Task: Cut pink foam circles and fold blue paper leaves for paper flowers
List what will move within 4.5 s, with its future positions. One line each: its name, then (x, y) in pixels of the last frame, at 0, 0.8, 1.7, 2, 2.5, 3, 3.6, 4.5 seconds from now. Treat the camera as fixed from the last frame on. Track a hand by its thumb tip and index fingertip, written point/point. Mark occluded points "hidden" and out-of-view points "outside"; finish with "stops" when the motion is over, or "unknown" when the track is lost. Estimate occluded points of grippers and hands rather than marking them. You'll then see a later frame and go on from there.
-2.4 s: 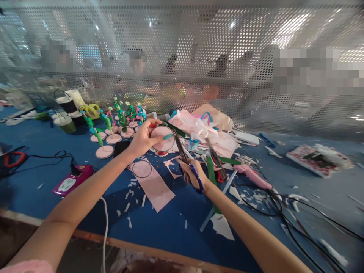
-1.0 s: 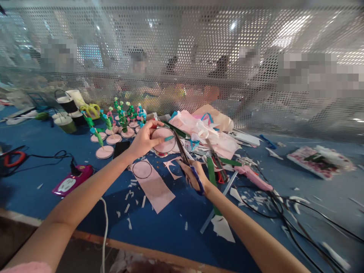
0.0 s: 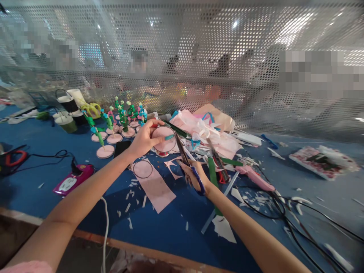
pink foam circle: (164, 139) (164, 138) (163, 138) (162, 136) (163, 136) (165, 138) (164, 137) (142, 152)
left hand: (171, 139)/(163, 126) (171, 140)/(163, 126) (171, 140)/(163, 125) (168, 135)/(160, 123) (169, 136)/(164, 124) (171, 139)/(163, 126) (169, 139)/(162, 126) (142, 156)/(153, 150)
right hand: (177, 163)/(177, 169) (177, 162)/(180, 170) (177, 163)/(181, 172) (179, 158)/(182, 168) (182, 163)/(189, 169) (186, 142)/(189, 156) (190, 126)/(194, 139) (184, 190)/(186, 184)

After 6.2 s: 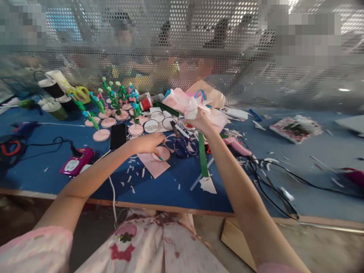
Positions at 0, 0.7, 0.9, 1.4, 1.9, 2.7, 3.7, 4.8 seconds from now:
pink foam circle: (162, 153) (183, 145) (198, 141) (205, 122) (197, 129) (183, 143) (183, 143) hidden
pink hot glue gun: (235, 145) (235, 145) (233, 139) (244, 133) (255, 120) (218, 129) (189, 127) (185, 140)
white disc with dark rim: (151, 126) (151, 126) (151, 126) (151, 126) (151, 126) (156, 125) (158, 131) (163, 138)
left hand: (159, 157)/(164, 144) (190, 140)/(186, 141) (203, 138)/(197, 139) (209, 119)/(204, 121) (197, 131)/(204, 120) (155, 135)/(154, 119) (163, 140)/(153, 119) (168, 148)/(157, 123)
right hand: (184, 119)/(193, 107) (216, 132)/(217, 122) (223, 142)/(236, 134) (242, 133)/(242, 137) (242, 123)/(238, 128) (206, 132)/(207, 129) (176, 134)/(185, 138) (178, 144)/(182, 146)

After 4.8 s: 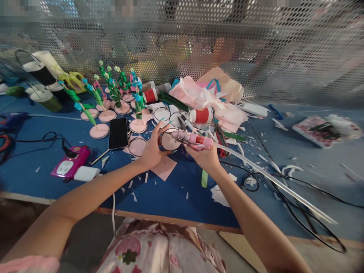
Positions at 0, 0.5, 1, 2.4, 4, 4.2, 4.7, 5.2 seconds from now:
white disc with dark rim: (171, 140) (171, 139) (170, 137) (164, 131) (162, 129) stops
left hand: (175, 150)/(163, 121) (176, 150)/(163, 121) (176, 149)/(162, 120) (172, 143)/(156, 117) (170, 140)/(153, 115) stops
right hand: (187, 146)/(191, 149) (186, 148)/(187, 146) (186, 150)/(187, 147) (184, 150)/(184, 148) unknown

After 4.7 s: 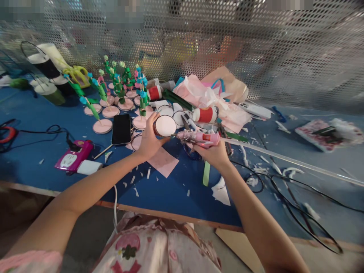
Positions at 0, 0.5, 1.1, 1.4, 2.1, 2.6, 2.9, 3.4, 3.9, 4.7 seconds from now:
pink hot glue gun: (201, 138) (202, 137) (207, 134) (208, 134) (210, 132) (200, 137) (198, 139) (201, 136) (207, 134) (210, 133)
white disc with dark rim: (166, 126) (166, 126) (167, 128) (169, 129) (172, 133) (175, 137) (176, 138) (176, 138) (175, 136) (171, 131)
left hand: (173, 138)/(158, 112) (173, 137)/(158, 113) (174, 139)/(160, 114) (174, 141)/(162, 115) (177, 145)/(167, 118) (180, 150)/(170, 121) (180, 150)/(170, 120) (179, 151)/(170, 120) (180, 149)/(170, 119) (177, 143)/(164, 114)
right hand: (193, 144)/(194, 146) (193, 144)/(195, 146) (200, 141)/(206, 144) (201, 141)/(208, 143) (203, 140)/(210, 143) (192, 143)/(196, 147) (190, 145)/(190, 144) (194, 142)/(198, 144) (199, 140)/(205, 143) (202, 140)/(209, 145)

